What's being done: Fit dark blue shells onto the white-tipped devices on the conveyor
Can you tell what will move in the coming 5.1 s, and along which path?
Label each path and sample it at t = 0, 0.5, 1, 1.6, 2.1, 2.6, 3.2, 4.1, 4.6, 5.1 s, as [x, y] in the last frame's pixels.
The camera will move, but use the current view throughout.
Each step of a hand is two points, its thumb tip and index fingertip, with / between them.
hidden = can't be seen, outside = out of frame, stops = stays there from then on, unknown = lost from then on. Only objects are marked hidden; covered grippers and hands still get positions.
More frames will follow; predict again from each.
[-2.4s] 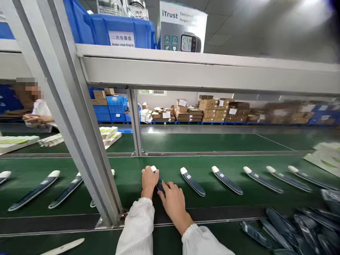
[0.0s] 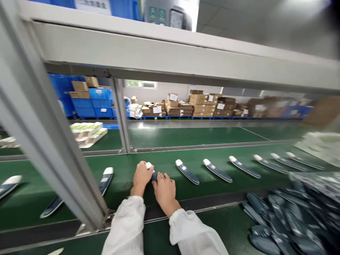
white-tipped blue device: [153, 174] [135, 175] [105, 177] [105, 177] [105, 177] hidden hidden hidden hidden hidden
white-tipped blue device: [188, 172] hidden hidden [152, 176] [162, 174] [129, 183] [55, 203] [55, 203] hidden hidden
white-tipped blue device: [218, 171] [218, 171] [218, 171] [218, 171] [218, 171] [179, 176] [146, 180] [159, 176] [135, 177] [114, 178]
white-tipped blue device: [245, 167] [245, 167] [245, 167] [245, 167] [245, 167] [245, 167] [245, 167] [245, 167] [206, 172] [175, 176]
dark blue shell: [155, 178] hidden hidden [103, 188] [103, 188] hidden hidden hidden hidden hidden
dark blue shell: hidden [271, 229] [267, 248] [156, 181] [164, 179] [132, 187] [52, 207] [52, 207] hidden hidden
dark blue shell: hidden hidden hidden hidden hidden [252, 234] [159, 181] [160, 181] hidden hidden
right hand: [154, 183]/[156, 174] [255, 234]/[242, 222] outside/[244, 246] [163, 181]/[159, 172] [165, 187]/[162, 178] [249, 237]/[236, 217] [163, 184]/[159, 177] [164, 187]/[161, 177] [232, 189]/[224, 181] [262, 197]/[249, 183]

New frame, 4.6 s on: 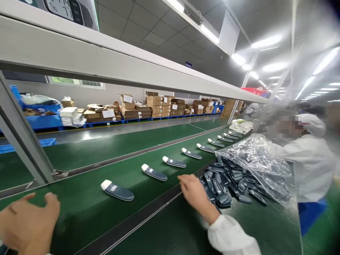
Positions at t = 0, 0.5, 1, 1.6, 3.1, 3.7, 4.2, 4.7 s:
white-tipped blue device: [56, 223] [4, 245] outside outside hidden hidden hidden hidden
white-tipped blue device: [121, 191] [96, 206] [72, 220] [89, 212] hidden outside outside hidden
white-tipped blue device: [117, 191] [117, 191] [117, 191] [117, 191] hidden [54, 235] [48, 232] [86, 212]
dark blue shell: hidden [197, 181] [135, 197] [107, 211] hidden outside outside hidden
dark blue shell: hidden hidden hidden hidden hidden [162, 188] [98, 220] [113, 207]
right hand: [181, 183]/[175, 178] [202, 181]/[194, 172] [134, 197]/[128, 196] [111, 221]/[103, 211] [183, 185]/[180, 181] [167, 186]/[158, 177] [102, 234]/[92, 228] [118, 220]/[107, 219]

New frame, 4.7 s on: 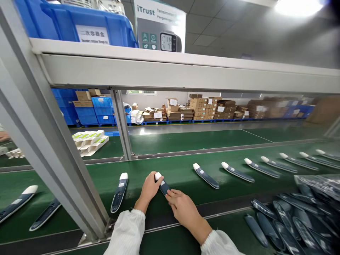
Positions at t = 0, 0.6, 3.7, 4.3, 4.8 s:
white-tipped blue device: [206, 176] [136, 186] hidden hidden hidden
clear plastic bag of shells: [321, 188] [321, 188] [321, 188] outside outside
left hand: [160, 177]/[159, 177] [139, 173]/[133, 171] unknown
right hand: [170, 203]/[162, 198] [247, 226]/[239, 213] outside unknown

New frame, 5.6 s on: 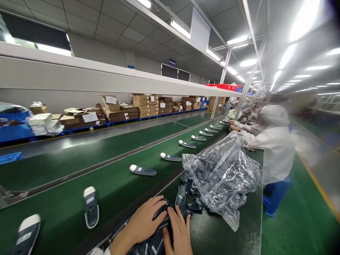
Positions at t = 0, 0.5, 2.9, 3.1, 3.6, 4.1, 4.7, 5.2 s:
white-tipped blue device: hidden hidden [109, 188] [110, 190] [108, 189] outside stops
white-tipped blue device: hidden hidden [137, 172] [137, 172] [137, 172] [79, 217] [95, 203] [113, 196]
dark blue shell: hidden hidden [120, 194] [130, 194] [135, 188] outside stops
dark blue shell: hidden hidden hidden hidden hidden [149, 210] [114, 202] [124, 197]
left hand: [166, 213]/[168, 203] [151, 224]/[156, 217] [116, 179]/[113, 182] [121, 179]/[117, 180] [128, 180]/[122, 173] [100, 189]/[100, 187] [106, 186]/[103, 189] [114, 184]/[111, 186]
right hand: [166, 226]/[165, 210] [170, 210]/[166, 211] [120, 203]/[123, 190] [127, 202]/[126, 190] [138, 193]/[136, 184] [149, 214]/[138, 208] [114, 216]/[108, 210] [127, 203]/[119, 198]

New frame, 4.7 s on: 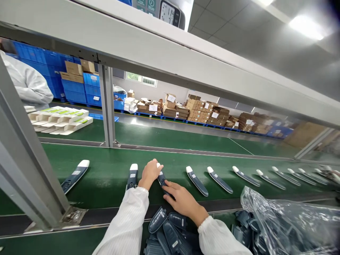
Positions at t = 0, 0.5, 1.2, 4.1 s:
white-tipped blue device: [161, 177] [169, 179] [100, 181] hidden
white-tipped blue device: [197, 181] [197, 181] [154, 183] hidden
dark blue shell: [164, 183] [171, 184] [97, 188] hidden
left hand: [162, 166]/[158, 166] [168, 167]/[164, 168] [159, 168]/[158, 167] [162, 160]/[154, 158]
right hand: [165, 196]/[161, 187] [175, 193]/[169, 183] [218, 240]/[204, 225] [170, 189]/[170, 178]

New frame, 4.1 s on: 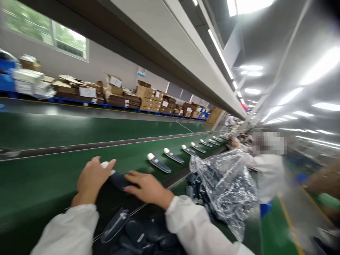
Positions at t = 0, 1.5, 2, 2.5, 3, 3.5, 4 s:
white-tipped blue device: hidden hidden [33, 222] [65, 208] [84, 201] [99, 194] [99, 194]
dark blue shell: hidden hidden hidden [137, 209] [88, 209] [106, 198] hidden

